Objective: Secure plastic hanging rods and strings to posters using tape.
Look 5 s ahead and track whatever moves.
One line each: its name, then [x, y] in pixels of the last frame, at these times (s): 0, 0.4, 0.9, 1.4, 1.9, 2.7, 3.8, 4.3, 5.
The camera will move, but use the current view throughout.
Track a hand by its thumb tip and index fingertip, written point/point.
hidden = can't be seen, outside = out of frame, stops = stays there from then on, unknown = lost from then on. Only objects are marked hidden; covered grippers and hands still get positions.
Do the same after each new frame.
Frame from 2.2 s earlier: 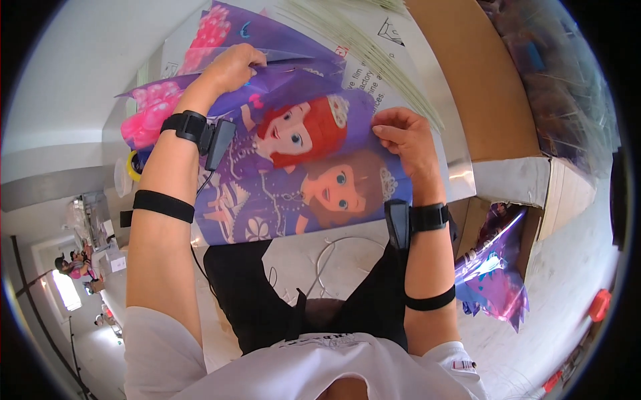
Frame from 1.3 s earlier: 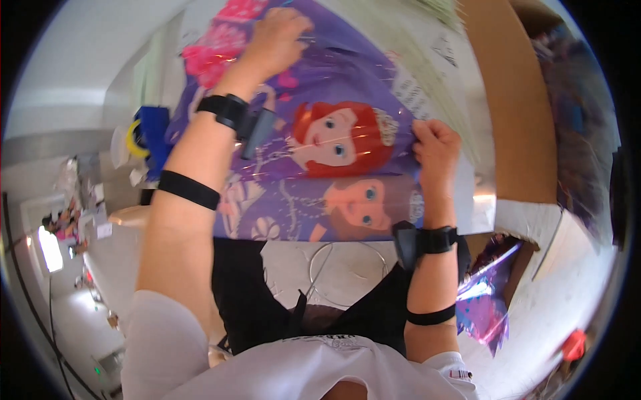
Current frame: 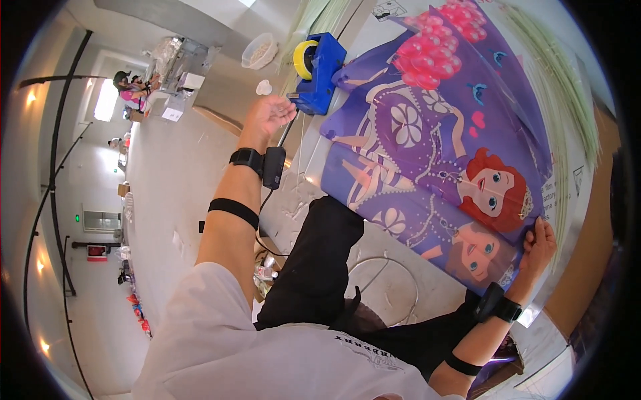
purple princess poster: [446, 145] [449, 145] [450, 146] [476, 149] [492, 156] [492, 152] [499, 152] [503, 152] [498, 147]
short piece of clear tape: [294, 99] [300, 103] [315, 118] [532, 207] [535, 210] [534, 213] [540, 211] stops
left hand: [283, 97]/[283, 98] [287, 102]/[290, 105] [303, 112]/[305, 112] [529, 192]/[526, 188] [541, 210]/[540, 206] [533, 209]/[540, 203] [539, 210]/[544, 206] [540, 209]/[546, 206] [537, 207]/[539, 201]

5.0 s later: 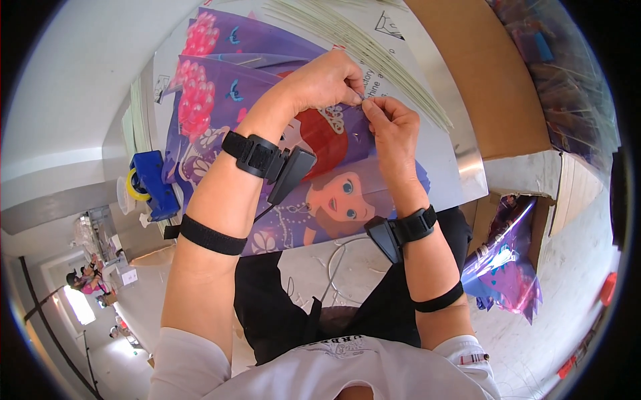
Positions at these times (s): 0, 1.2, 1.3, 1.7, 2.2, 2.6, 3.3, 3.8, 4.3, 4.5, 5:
purple princess poster: [252, 120] [255, 144] [259, 151] [243, 133] [248, 101] [243, 100] [240, 116] stops
thin pale plastic rod: hidden hidden hidden hidden hidden hidden hidden [310, 189] [300, 202] stops
left hand: [358, 103]/[355, 96] [293, 107]/[296, 92] [283, 109]/[291, 91] [239, 52]/[240, 53] [266, 36]/[270, 21] [284, 95]/[270, 73] [319, 243]/[319, 230] [301, 226]/[297, 219] [285, 206]/[283, 204] [303, 201]/[303, 201] [310, 199]/[309, 200]
right hand: [365, 102]/[364, 107] [345, 113]/[358, 129] [348, 112]/[360, 130] [340, 113]/[351, 131] [333, 130]/[344, 126] [374, 123]/[377, 115] [426, 108]/[431, 105] [429, 177]/[430, 177] [419, 172]/[422, 172] stops

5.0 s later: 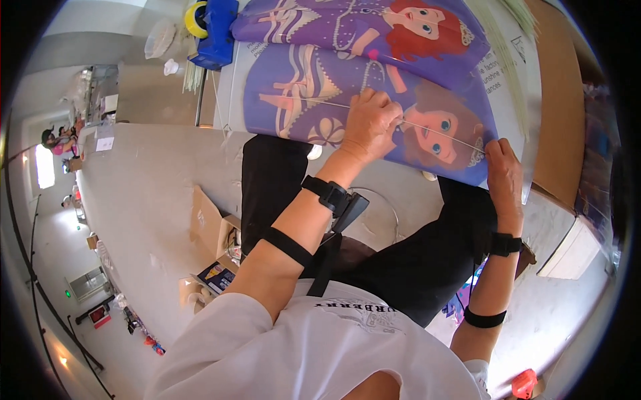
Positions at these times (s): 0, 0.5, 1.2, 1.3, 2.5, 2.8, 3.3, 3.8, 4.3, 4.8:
thin pale plastic rod: [389, 116] [402, 119] [404, 121] [404, 121] [396, 118] [397, 119] [391, 117] [395, 117] [393, 115] [387, 114]
left hand: [395, 118]/[397, 118] [392, 118]/[395, 116] [395, 117]/[399, 115] [395, 117]/[398, 115] [373, 112]/[377, 110] [370, 111]/[373, 108] [368, 111]/[371, 108] [377, 111]/[380, 110] [379, 112]/[380, 111] [365, 106]/[365, 102]
right hand: [494, 155]/[493, 154] [452, 146]/[454, 131] [458, 147]/[461, 139] [458, 147]/[461, 139] [452, 144]/[454, 136] [424, 134]/[430, 125] [416, 126]/[417, 121] stops

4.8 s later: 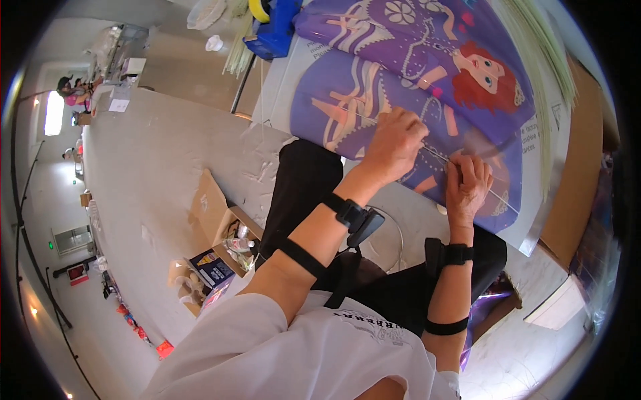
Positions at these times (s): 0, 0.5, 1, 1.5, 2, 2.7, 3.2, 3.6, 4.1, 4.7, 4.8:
thin pale plastic rod: [262, 105] [262, 105] [251, 116] [244, 150] [251, 139] [252, 147] [247, 159] [256, 114] [263, 92] stops
long strip of clear tape: hidden hidden hidden hidden hidden hidden [264, 222] [256, 177] [248, 168] [253, 174] [256, 173]
left hand: [414, 138]/[417, 135] [258, 81]/[254, 82] [258, 103]/[256, 109] [261, 188]/[259, 191] [252, 30]/[255, 34] [243, 116]/[241, 121] [253, 252]/[249, 257] [227, 262]/[225, 263] [234, 261]/[232, 262] [240, 259]/[237, 261] [241, 258]/[238, 260]
right hand: [453, 165]/[456, 162] [449, 169]/[453, 171] [299, 154]/[302, 152] [256, 157]/[258, 166] [262, 152]/[264, 161] [264, 149]/[266, 157] [258, 144]/[259, 149] [255, 93]/[260, 96] [279, 40]/[280, 44] [270, 57]/[273, 58] [271, 58]/[274, 60]

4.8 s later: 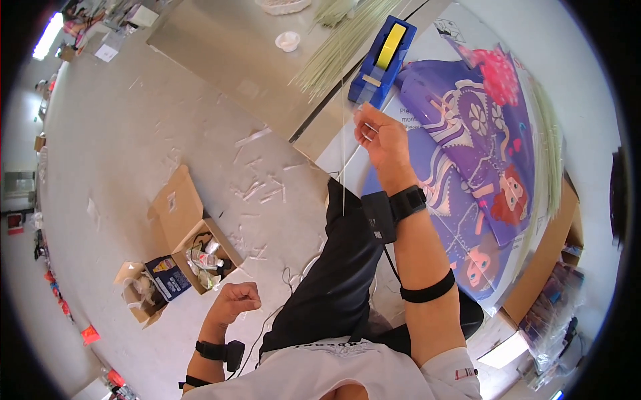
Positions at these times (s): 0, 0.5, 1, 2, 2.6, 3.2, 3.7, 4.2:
purple princess poster: [456, 225] [456, 225] [456, 225] [456, 225] [456, 225] [456, 225] [456, 225] [455, 239]
long strip of clear tape: [316, 230] [306, 230] [403, 270] [463, 247] [458, 243] [446, 235] [445, 236] [451, 240]
left hand: [259, 307]/[255, 308] [253, 306]/[250, 306] [283, 248]/[283, 248] [392, 175]/[389, 175] [394, 176]/[392, 176] [394, 175]/[393, 173] [395, 176]/[391, 173] [414, 211]/[427, 189]
right hand: [367, 107]/[368, 109] [358, 108]/[360, 108] [503, 278]/[505, 280] [488, 290]/[488, 294] stops

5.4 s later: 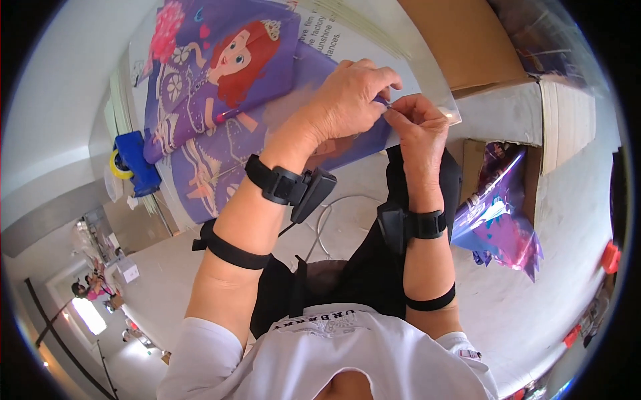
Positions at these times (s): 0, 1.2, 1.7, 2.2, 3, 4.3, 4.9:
purple princess poster: [265, 140] [275, 135] [276, 136] [255, 154] [253, 160] [231, 110] [215, 114]
thin pale plastic rod: [325, 135] [319, 126] [318, 126] [291, 136] [272, 141] hidden hidden
long strip of clear tape: hidden [325, 124] [323, 125] [291, 137] hidden hidden hidden
left hand: [377, 98]/[394, 80] [377, 103]/[377, 98] [373, 101]/[370, 96] [302, 150]/[293, 133] [260, 165]/[257, 152] [257, 109]/[249, 65] [182, 61]/[193, 51]
right hand: [389, 110]/[393, 110] [385, 111]/[384, 112] [385, 106]/[385, 116] [379, 96]/[379, 115] [318, 129]/[315, 131] [336, 65]/[323, 60] [331, 62]/[323, 68]

